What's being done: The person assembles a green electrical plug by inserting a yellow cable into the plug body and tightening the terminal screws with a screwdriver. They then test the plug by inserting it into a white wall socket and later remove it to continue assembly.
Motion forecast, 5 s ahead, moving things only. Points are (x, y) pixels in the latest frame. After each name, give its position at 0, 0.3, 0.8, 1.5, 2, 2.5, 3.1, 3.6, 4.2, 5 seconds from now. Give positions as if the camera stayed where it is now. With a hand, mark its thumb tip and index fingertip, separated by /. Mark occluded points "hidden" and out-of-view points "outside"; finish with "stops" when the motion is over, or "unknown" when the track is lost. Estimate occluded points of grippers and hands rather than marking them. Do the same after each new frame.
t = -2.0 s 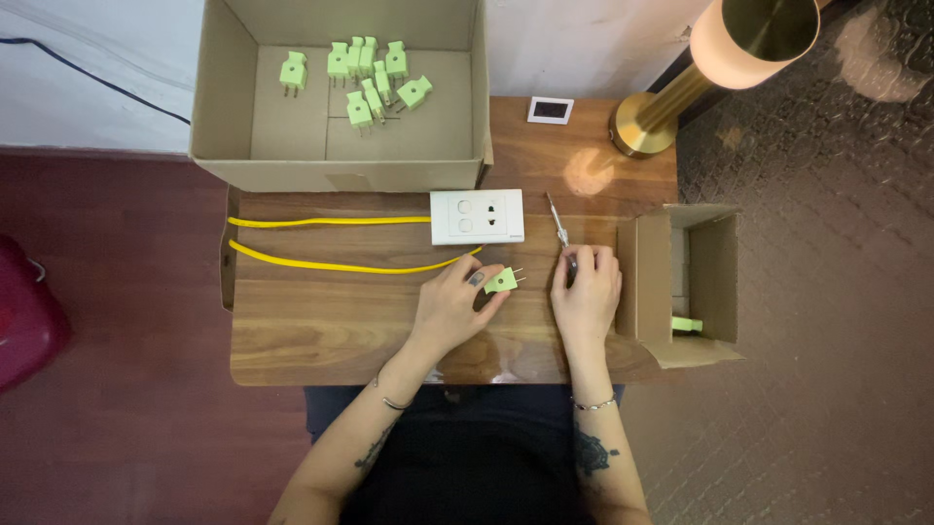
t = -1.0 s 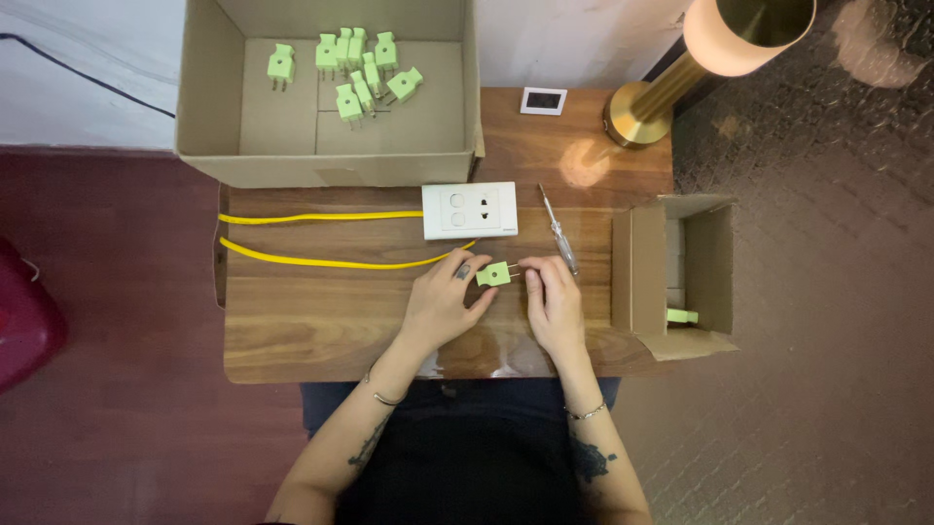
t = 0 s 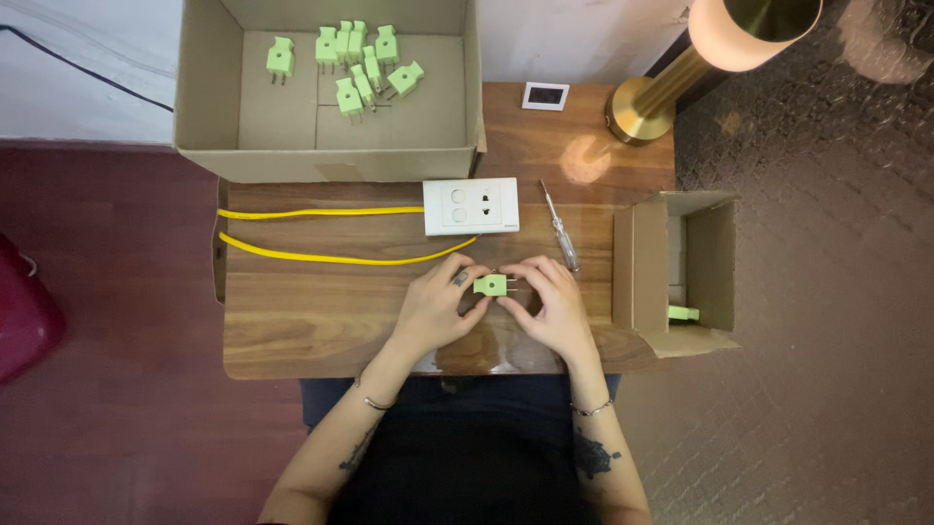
green plug cover: (490, 284) (491, 285) (490, 286) (491, 286) (511, 262) (503, 266) (504, 264) (512, 253) stops
right hand: (497, 300)/(501, 271) (497, 298)/(501, 273) (499, 302)/(498, 275) (498, 302)/(498, 278) (515, 278)/(524, 255) (518, 274)/(512, 267) (517, 276)/(514, 267) (525, 269)/(521, 262) (435, 343)/(431, 336) (272, 507)/(281, 485)

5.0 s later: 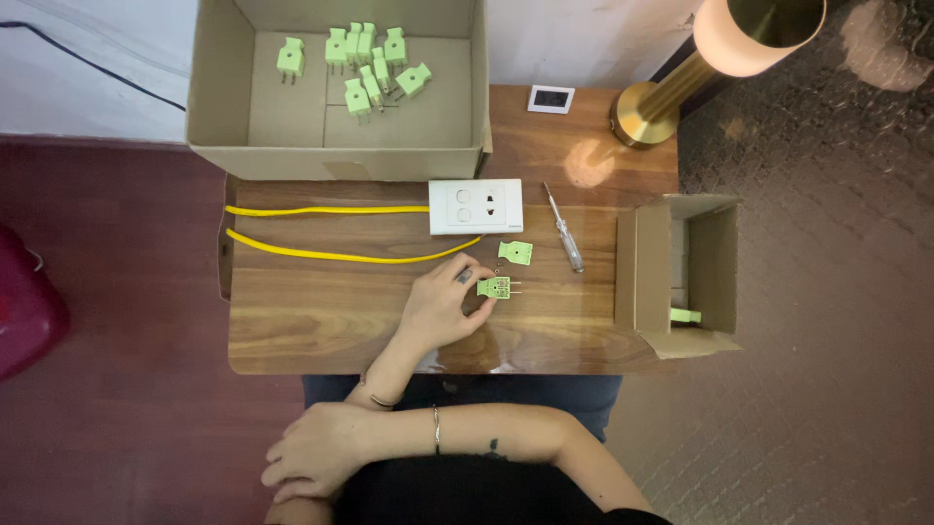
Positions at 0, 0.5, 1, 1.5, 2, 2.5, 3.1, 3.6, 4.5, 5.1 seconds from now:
right hand: (274, 501)/(283, 480) (281, 494)/(285, 476) (349, 427)/(374, 413) (529, 288)/(520, 284) (525, 287)/(523, 284) (522, 285)/(522, 285) (529, 283)/(527, 282) (536, 275)/(537, 269) (520, 299)/(518, 295) (530, 286)/(528, 283)

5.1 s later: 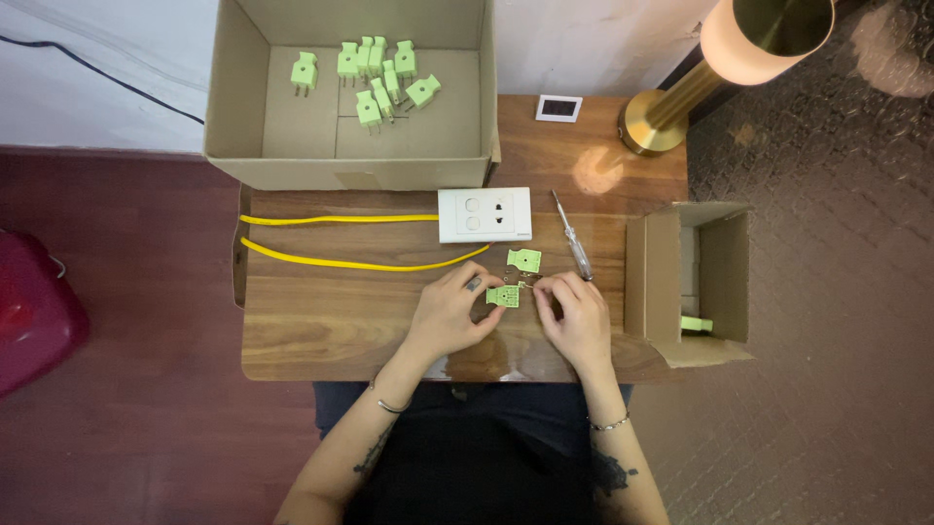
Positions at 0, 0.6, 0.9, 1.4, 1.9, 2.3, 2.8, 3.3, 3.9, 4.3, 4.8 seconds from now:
yellow cable: (365, 267) (365, 267) (365, 267) (365, 266) (361, 286) (359, 285) stops
left hand: (499, 313)/(499, 288) (499, 313)/(499, 288) (498, 313)/(500, 288) (467, 270)/(479, 254) (476, 278)/(473, 275) (484, 304)/(486, 304) (482, 297)/(485, 300) (481, 295)/(478, 300) stops
right hand: (539, 294)/(537, 291) (531, 296)/(532, 290) (514, 309)/(514, 290) (511, 310)/(514, 291) (511, 310)/(512, 290) (513, 310)/(512, 288) (513, 310)/(513, 289) (513, 309)/(514, 288) (513, 309)/(513, 288) (535, 292)/(532, 282) (533, 291)/(533, 287)

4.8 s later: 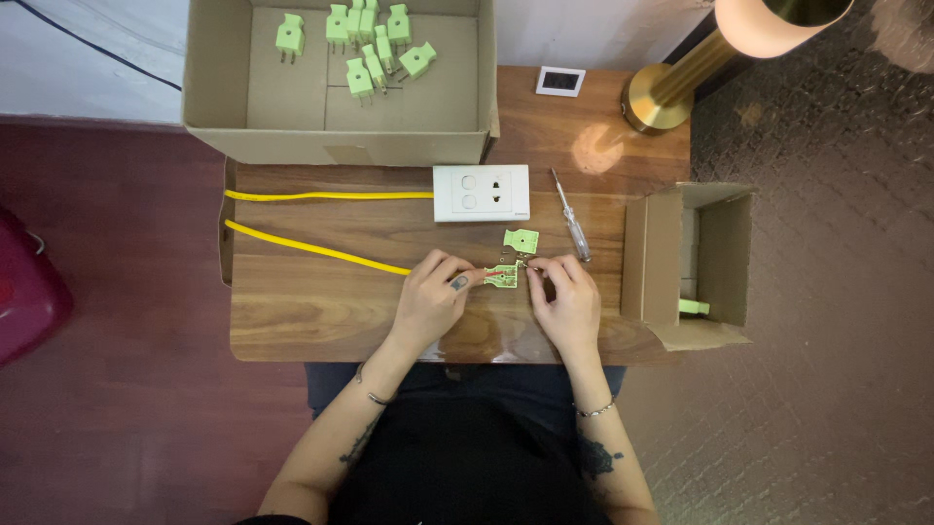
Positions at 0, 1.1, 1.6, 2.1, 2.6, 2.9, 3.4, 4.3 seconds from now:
right hand: (531, 272)/(531, 268) (524, 286)/(518, 286) (530, 276)/(525, 269) (540, 265)/(538, 255) (538, 267)/(538, 267) (529, 272)/(529, 272) (530, 271)/(528, 271) (516, 281)/(514, 273)

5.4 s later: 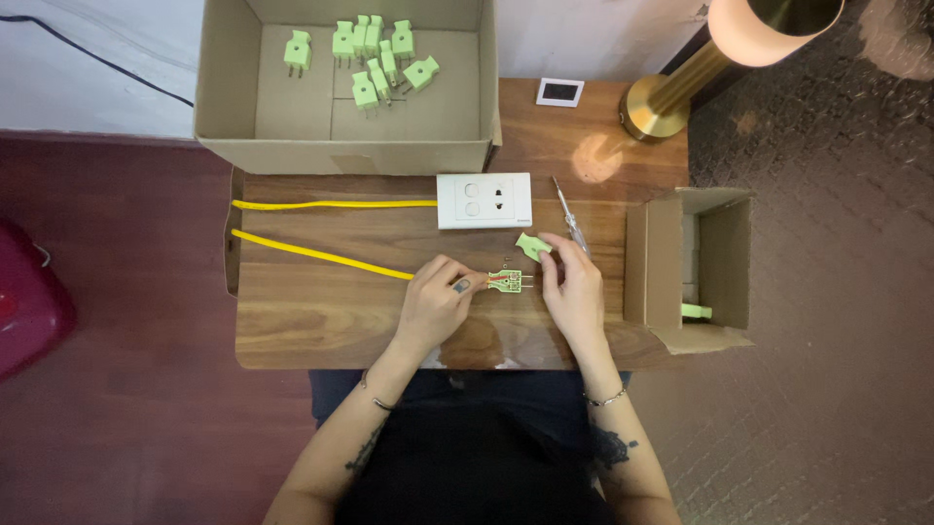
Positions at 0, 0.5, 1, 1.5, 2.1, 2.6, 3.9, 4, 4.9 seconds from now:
green plug cover: (533, 246) (535, 245) (528, 261) (508, 280) stops
left hand: (485, 279)/(483, 279) (484, 278)/(481, 281) (485, 278)/(482, 280) (487, 279)/(483, 279) (485, 279)/(485, 279) (496, 289)/(496, 271) (504, 287)/(500, 289) (504, 288)/(499, 290) (492, 272)/(493, 278)
right hand: (543, 255)/(538, 238) (535, 255)/(545, 234) (529, 275)/(535, 248) (510, 295)/(513, 268) (510, 295)/(509, 271) (510, 296)/(510, 276) (517, 292)/(518, 281) (516, 291)/(517, 271) (513, 292)/(514, 272)

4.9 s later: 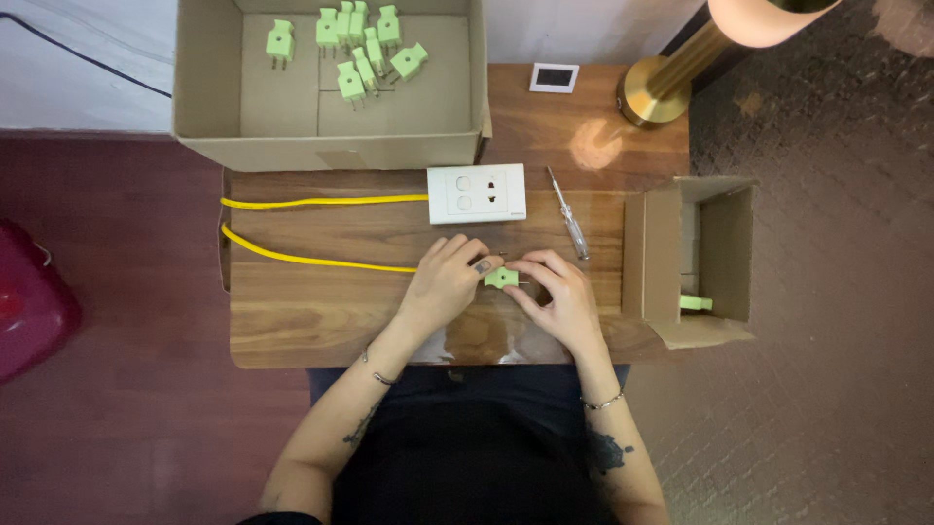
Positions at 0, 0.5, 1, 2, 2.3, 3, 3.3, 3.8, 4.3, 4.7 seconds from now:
green plug body: (502, 279) (501, 280) (502, 279) (508, 279) (506, 278) (502, 279) (504, 281) (502, 273) (492, 238) (493, 239)
green plug cover: (502, 277) (501, 277) (502, 276) (508, 277) (506, 275) (502, 276) (504, 278) (500, 270) (492, 240) (493, 240)
metal plug prong: hidden hidden hidden hidden hidden hidden hidden (522, 263) (495, 221) (497, 220)
metal plug prong: (522, 281) (523, 282) (523, 281) (524, 282) (524, 281) (524, 281) (524, 284) (524, 265) (504, 223) (506, 223)
left hand: (485, 267)/(486, 273) (478, 263)/(480, 257) (482, 259)/(477, 256) (496, 287)/(496, 277) (495, 289)/(489, 287) (489, 286)/(500, 281) (490, 286)/(500, 280) (492, 287)/(497, 271) (490, 254)/(491, 240) (491, 253)/(493, 241)
right hand: (507, 287)/(508, 268) (507, 289)/(507, 268) (507, 287)/(508, 268) (508, 287)/(509, 267) (510, 288)/(509, 267) (508, 290)/(506, 269) (508, 291)/(506, 269) (540, 259)/(525, 250) (505, 255)/(503, 251) (508, 253)/(506, 253)

